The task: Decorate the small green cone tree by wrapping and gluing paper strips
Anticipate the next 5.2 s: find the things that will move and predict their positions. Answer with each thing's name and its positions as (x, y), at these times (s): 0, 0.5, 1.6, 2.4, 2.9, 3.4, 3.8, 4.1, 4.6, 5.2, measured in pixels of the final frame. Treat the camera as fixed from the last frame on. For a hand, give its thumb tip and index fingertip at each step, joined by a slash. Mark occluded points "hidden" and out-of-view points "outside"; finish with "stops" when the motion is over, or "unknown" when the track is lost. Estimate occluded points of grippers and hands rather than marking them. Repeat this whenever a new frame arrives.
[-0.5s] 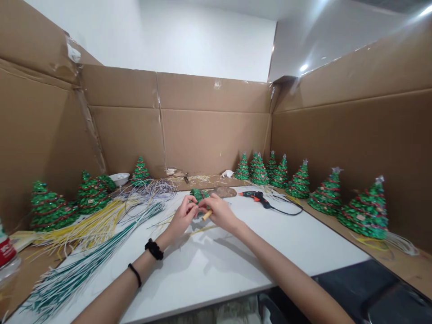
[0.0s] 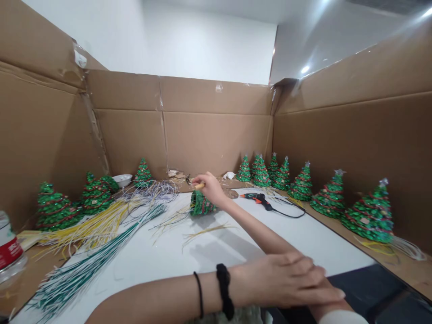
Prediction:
small green cone tree: (201, 203) (211, 201) stops
wooden-handled craft tool: (199, 186) (202, 175) hidden (244, 181) (221, 200) (211, 206) (208, 207) (216, 199) (221, 196) (219, 195)
pale paper strips: (172, 220) (172, 220) (207, 203) (213, 191) (208, 197) (200, 201) (198, 203) hidden hidden hidden
left hand: (307, 288)/(328, 285) outside (211, 208)/(211, 221) (201, 198)/(201, 206) (200, 201)/(200, 207) (198, 200)/(197, 205) (196, 198)/(193, 211) (196, 204)/(190, 218) (195, 214)/(194, 213) (194, 203)/(191, 210)
right hand: (195, 184)/(191, 185) (200, 175)/(197, 175) (206, 193)/(210, 194) (229, 177)/(231, 183) (221, 190)/(217, 178) (205, 199)/(205, 204) (203, 202)/(201, 206) (212, 195)/(209, 197) (218, 194)/(215, 196) (217, 196)/(215, 198)

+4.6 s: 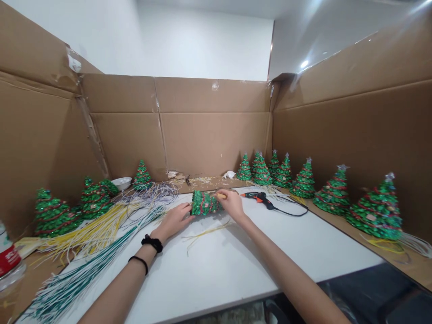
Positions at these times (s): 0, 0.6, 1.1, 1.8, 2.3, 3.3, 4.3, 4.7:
wooden-handled craft tool: (221, 196) (219, 196) (212, 202) (209, 206) (208, 209) (214, 202) (219, 207) (215, 209)
left hand: (194, 216)/(194, 215) (193, 204)/(191, 212) (198, 207)/(201, 208) (202, 209)/(206, 205) (199, 204)/(205, 205) (198, 201)/(203, 211) (201, 204)/(202, 215) (201, 207)/(197, 218)
right hand: (218, 195)/(215, 196) (217, 197)/(214, 199) (213, 204)/(210, 205) (215, 208)/(208, 199) (216, 209)/(204, 194) (219, 204)/(211, 200) (216, 210)/(220, 211) (216, 211)/(216, 213)

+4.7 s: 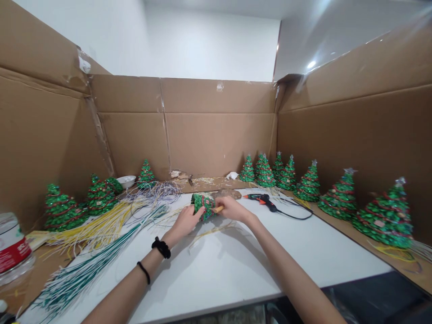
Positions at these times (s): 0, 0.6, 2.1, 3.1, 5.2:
wooden-handled craft tool: (218, 209) (225, 206) (225, 204) (214, 215) (217, 200)
left hand: (204, 207)/(200, 217) (204, 210)/(200, 218) (188, 213)/(190, 215) (189, 212)/(196, 214) (194, 209)/(200, 209)
right hand: (219, 211)/(219, 213) (221, 213)/(225, 214) (223, 213)/(227, 213) (215, 211)/(214, 212) (212, 202)/(216, 210)

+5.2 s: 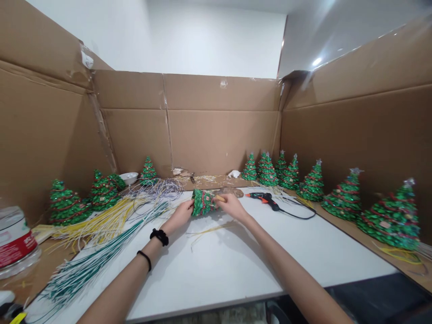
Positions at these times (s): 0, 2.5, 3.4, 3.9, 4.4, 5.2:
small green cone tree: (205, 202) (211, 210) stops
black and orange glue gun: (265, 197) (265, 197) (259, 193) (235, 191) stops
wooden-handled craft tool: (219, 198) (228, 195) (262, 197) (244, 199) stops
left hand: (196, 206)/(202, 207) (206, 212)/(208, 213) (212, 207)/(215, 209) stops
right hand: (214, 200)/(218, 208) (224, 191)/(224, 193) (257, 197)/(262, 199) (235, 198)/(235, 191) stops

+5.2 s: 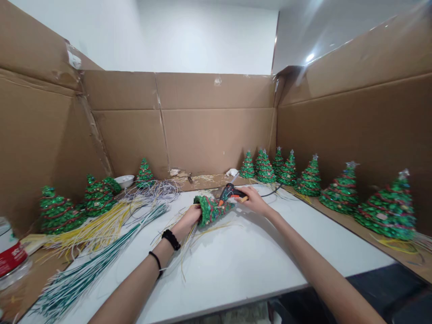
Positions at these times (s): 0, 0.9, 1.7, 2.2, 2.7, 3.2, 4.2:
black and orange glue gun: (232, 191) (231, 191) (246, 181) (259, 192) stops
wooden-handled craft tool: (244, 199) (244, 199) (257, 191) (261, 195) (230, 207) (229, 209) (226, 208)
right hand: (235, 198)/(232, 191) (237, 198)/(232, 190) (247, 188)/(247, 183) (256, 195)/(263, 195) (221, 198)/(216, 197) (217, 203)/(213, 201) (215, 204)/(213, 201)

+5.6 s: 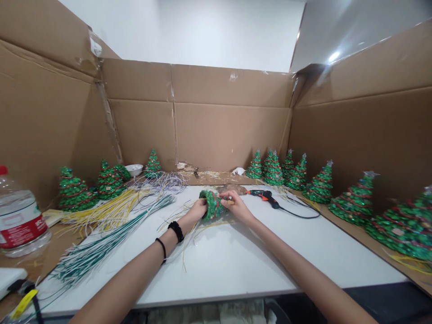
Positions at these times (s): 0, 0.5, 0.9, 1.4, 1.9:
wooden-handled craft tool: (229, 202) (229, 202) (229, 202) (230, 199) (240, 178)
pale paper strips: hidden (190, 235) (191, 234) (192, 234) (198, 231)
right hand: (221, 201)/(219, 198) (220, 201)/(219, 198) (220, 201)/(219, 198) (222, 195)/(220, 197) (242, 182)/(239, 180)

